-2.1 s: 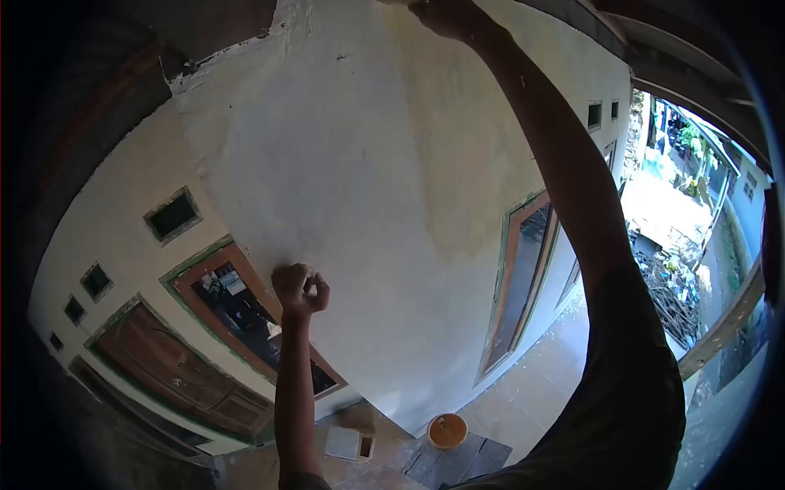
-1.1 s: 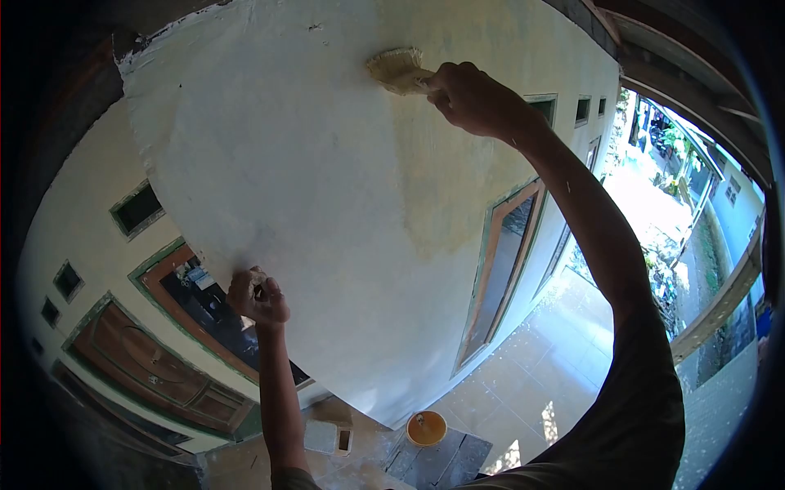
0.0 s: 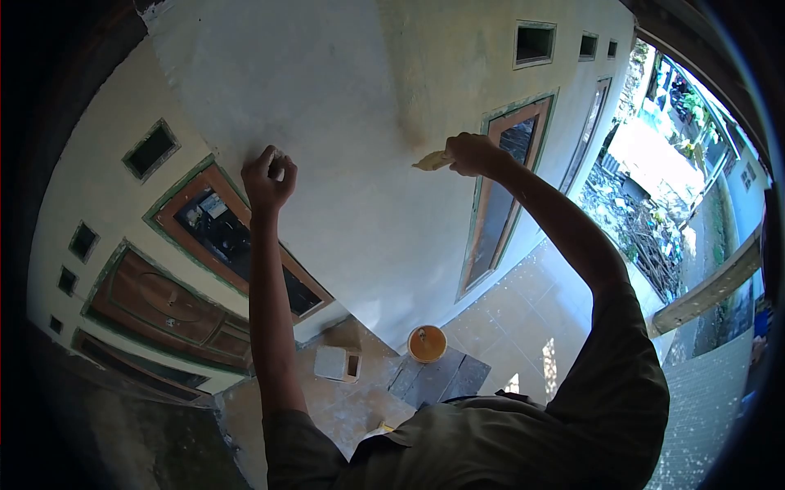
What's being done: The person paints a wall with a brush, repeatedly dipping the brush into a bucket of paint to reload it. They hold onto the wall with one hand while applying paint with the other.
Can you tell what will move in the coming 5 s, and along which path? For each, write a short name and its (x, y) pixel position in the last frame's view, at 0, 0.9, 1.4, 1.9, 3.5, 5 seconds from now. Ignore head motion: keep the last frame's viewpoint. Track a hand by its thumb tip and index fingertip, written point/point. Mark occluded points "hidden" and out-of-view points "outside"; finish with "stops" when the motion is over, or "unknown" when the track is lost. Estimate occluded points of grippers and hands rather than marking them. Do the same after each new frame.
wide paintbrush: (437, 159) (412, 16) (416, 14) (420, 12) hidden hidden
right hand: (458, 164)/(451, 154) (431, 28)/(429, 21) outside (438, 39)/(433, 28) outside outside

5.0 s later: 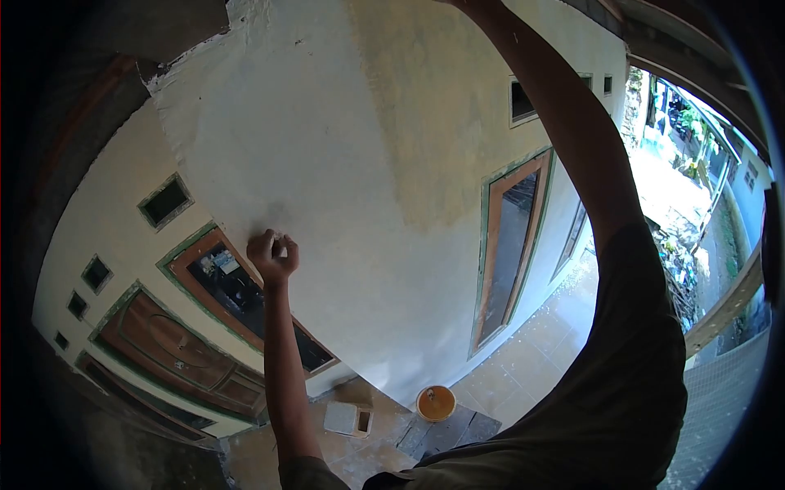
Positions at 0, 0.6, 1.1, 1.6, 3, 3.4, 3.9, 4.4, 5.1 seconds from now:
wide paintbrush: hidden (426, 192) (399, 152) hidden (370, 27) (346, 15) (415, 202) (410, 209) outside
right hand: outside (451, 209)/(441, 199) (426, 148)/(416, 137) outside (395, 40)/(390, 28) (362, 31)/(361, 21) (440, 217)/(430, 202) (431, 229)/(427, 225) (373, 10)/outside

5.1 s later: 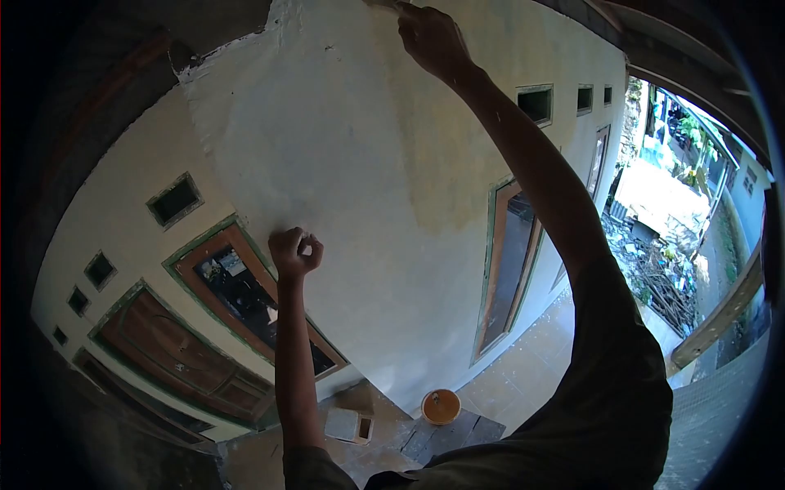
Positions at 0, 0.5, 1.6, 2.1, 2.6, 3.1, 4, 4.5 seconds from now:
wide paintbrush: (389, 5) (375, 7) hidden hidden (407, 127) (435, 233) (388, 59) hidden
right hand: (402, 23)/(398, 9) (389, 18)/(385, 8) outside outside (431, 153)/(421, 143) (454, 242)/(454, 240) (412, 59)/(409, 53) unknown

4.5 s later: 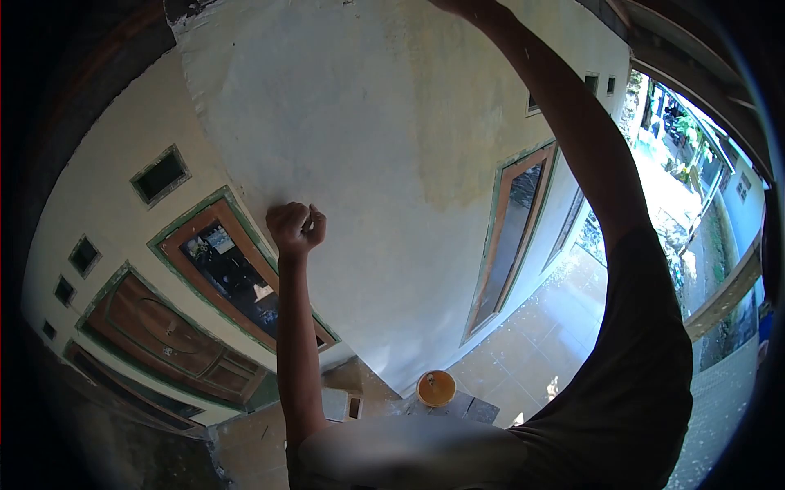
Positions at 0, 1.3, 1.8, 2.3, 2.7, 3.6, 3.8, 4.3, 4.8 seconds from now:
wide paintbrush: hidden (460, 298) (451, 365) (439, 386) (444, 384) (446, 384) (445, 387) (436, 387) (434, 385)

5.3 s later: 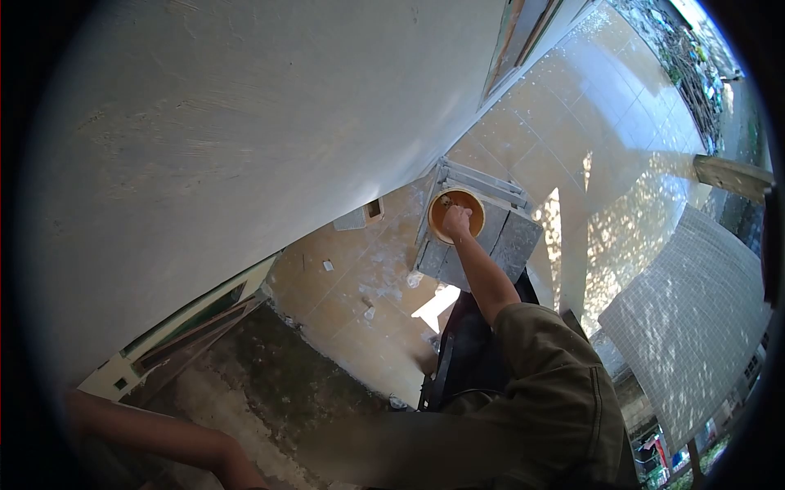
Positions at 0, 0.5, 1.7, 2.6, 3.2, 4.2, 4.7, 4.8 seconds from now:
wide paintbrush: (454, 205) (457, 208) (484, 238) (474, 262) (480, 272) (472, 232) stops
right hand: (448, 219)/(451, 217) (449, 224)/(453, 223) (506, 261)/(508, 258) (522, 282)/(518, 271) (530, 292)/(526, 280) (491, 257)/(489, 245) stops

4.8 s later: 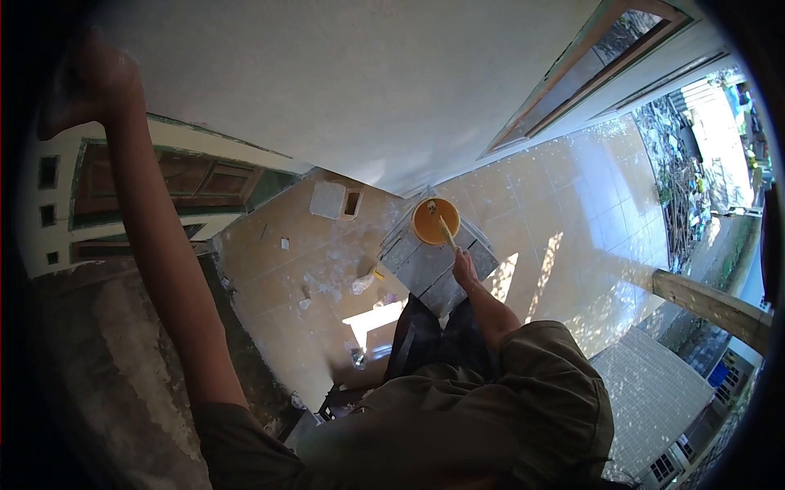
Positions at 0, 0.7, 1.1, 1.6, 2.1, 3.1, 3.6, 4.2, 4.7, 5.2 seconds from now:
wide paintbrush: (448, 233) (447, 235) (448, 237) (449, 244) (469, 247) hidden hidden hidden hidden hidden
right hand: (459, 260)/(457, 252) (459, 265)/(457, 254) (460, 263)/(458, 252) (456, 264)/(462, 260) (483, 270)/(485, 265) unknown

